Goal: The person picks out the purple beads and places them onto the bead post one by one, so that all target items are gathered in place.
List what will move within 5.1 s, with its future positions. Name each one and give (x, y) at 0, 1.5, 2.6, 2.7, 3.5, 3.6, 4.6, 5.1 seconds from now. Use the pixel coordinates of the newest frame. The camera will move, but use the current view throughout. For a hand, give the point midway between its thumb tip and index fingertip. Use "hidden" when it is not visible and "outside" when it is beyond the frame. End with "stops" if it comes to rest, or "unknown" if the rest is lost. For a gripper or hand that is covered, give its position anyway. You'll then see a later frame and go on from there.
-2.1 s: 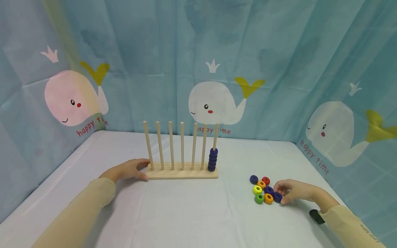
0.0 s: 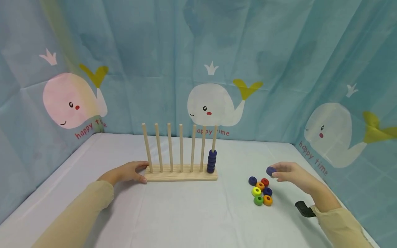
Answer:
purple bead: (271, 172) (246, 140) (232, 128) (230, 128) (222, 124) (222, 123) (217, 125) (213, 148)
right hand: (269, 173) (243, 142) (229, 129) (227, 128) (218, 125) (218, 125) (213, 126) (215, 127)

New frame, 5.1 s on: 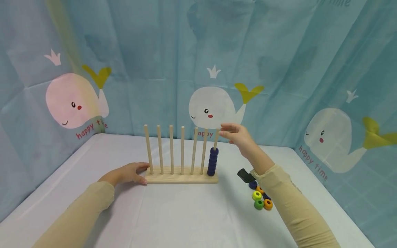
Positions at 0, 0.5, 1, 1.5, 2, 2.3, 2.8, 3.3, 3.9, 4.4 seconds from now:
right hand: (216, 130) (229, 136) (242, 141) (252, 147) (261, 158) (264, 166) (267, 183) (267, 197) stops

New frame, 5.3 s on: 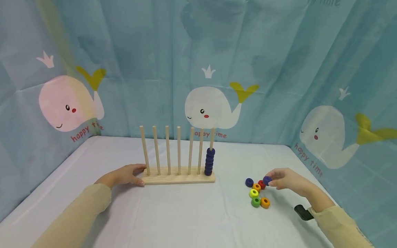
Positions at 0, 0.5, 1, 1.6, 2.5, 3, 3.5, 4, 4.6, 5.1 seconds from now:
purple bead: (267, 180) (259, 165) (249, 155) (240, 144) (231, 132) (224, 128) (220, 125) (215, 125) (213, 129) (211, 146)
right hand: (263, 183) (255, 166) (245, 155) (236, 145) (227, 133) (222, 128) (216, 125) (212, 125) (209, 129) (211, 129)

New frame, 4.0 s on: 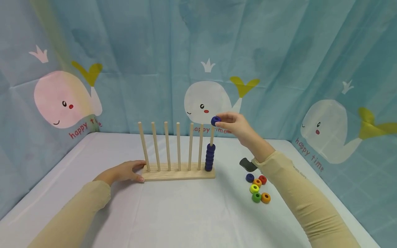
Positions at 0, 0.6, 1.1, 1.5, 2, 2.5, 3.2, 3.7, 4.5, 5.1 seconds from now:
purple bead: (216, 121) (213, 125) (211, 142) stops
right hand: (212, 121) (209, 125) (212, 125) (222, 131) (236, 144) (246, 156) (248, 171) (246, 178) stops

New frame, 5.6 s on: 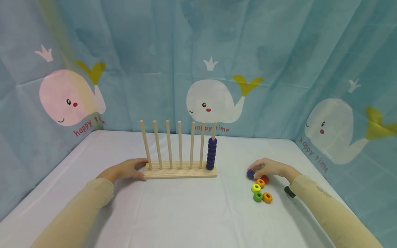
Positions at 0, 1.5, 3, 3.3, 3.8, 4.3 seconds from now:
purple bead: (251, 174) (250, 150) (231, 130) (226, 128) (221, 123) (217, 120)
right hand: (247, 175) (247, 152) (229, 131) (224, 129) (218, 125) (215, 122)

